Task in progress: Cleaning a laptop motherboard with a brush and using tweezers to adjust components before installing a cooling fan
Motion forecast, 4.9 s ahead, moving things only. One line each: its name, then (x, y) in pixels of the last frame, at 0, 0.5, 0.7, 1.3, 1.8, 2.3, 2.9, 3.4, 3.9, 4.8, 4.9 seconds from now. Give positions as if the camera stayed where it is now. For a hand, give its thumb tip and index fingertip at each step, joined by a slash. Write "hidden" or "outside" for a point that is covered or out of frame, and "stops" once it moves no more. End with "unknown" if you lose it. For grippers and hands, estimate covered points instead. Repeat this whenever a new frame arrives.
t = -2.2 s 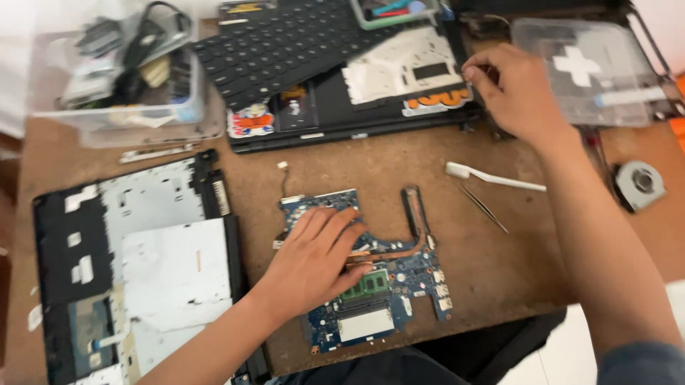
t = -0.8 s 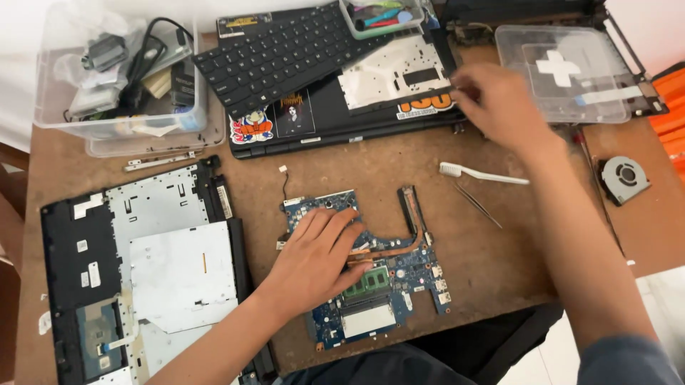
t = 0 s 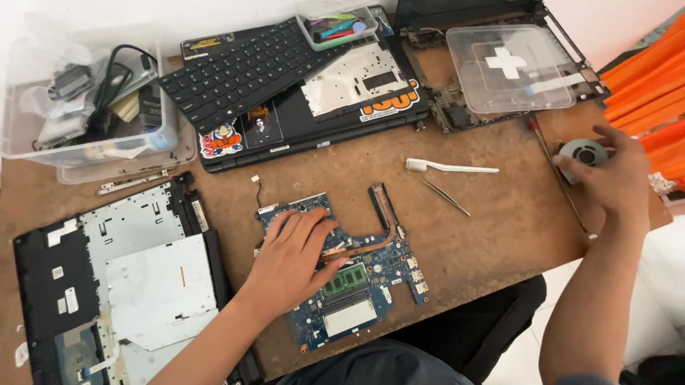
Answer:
silver laptop cooling fan: (582, 159) (418, 168) (336, 219) (310, 218) (299, 221) (293, 227) (297, 222) (294, 220) (293, 220) (279, 224) (279, 225)
white toothbrush: (452, 168) (452, 168) (452, 168) (452, 168) (443, 164) (358, 205) (355, 208) (363, 198) (361, 197) (340, 222) (341, 223)
left hand: (345, 258)/(334, 226) (334, 247)/(328, 216) (332, 248)/(316, 214) (310, 224)/(306, 203) (304, 218)/(305, 202) (309, 221)/(308, 211) (306, 217)/(305, 208) (302, 215)/(304, 211) (300, 216)/(297, 198) (300, 215)/(282, 203) (300, 216)/(279, 207)
right hand: (557, 159)/(593, 129) (422, 157)/(426, 133) (343, 207)/(342, 183) (379, 185)/(376, 169) (424, 165)/(420, 150) (357, 203)/(331, 200) (340, 215)/(332, 213) (345, 195)/(344, 202) (347, 203)/(347, 198) (334, 230)/(326, 228) (330, 224)/(320, 223)

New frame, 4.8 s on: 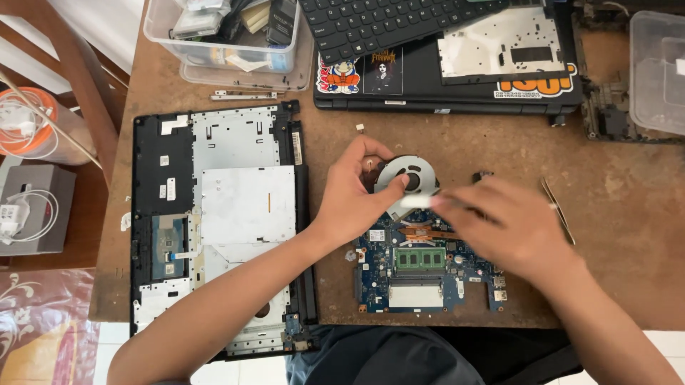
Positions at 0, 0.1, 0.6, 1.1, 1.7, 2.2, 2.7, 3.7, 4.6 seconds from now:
white toothbrush: (478, 203) (476, 205) (493, 200) (478, 202) (479, 207) (500, 196) (479, 202) (484, 195) (483, 197)
left hand: (405, 180)/(391, 161) (405, 180)/(386, 164) (402, 175)/(382, 162) stops
right hand: (447, 208)/(440, 203) (441, 200)/(434, 196) (446, 198)/(450, 199) (440, 197)/(437, 200) (438, 206)/(438, 207) (454, 185)/(463, 199) (434, 199)/(438, 202) (443, 192)/(441, 190) (438, 199)/(438, 199)

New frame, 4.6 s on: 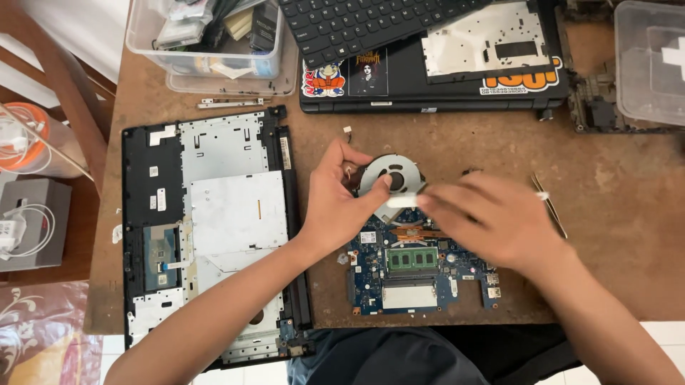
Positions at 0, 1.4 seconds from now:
white toothbrush: (468, 198) (500, 182)
right hand: (427, 200)/(426, 201) (455, 182)/(461, 193)

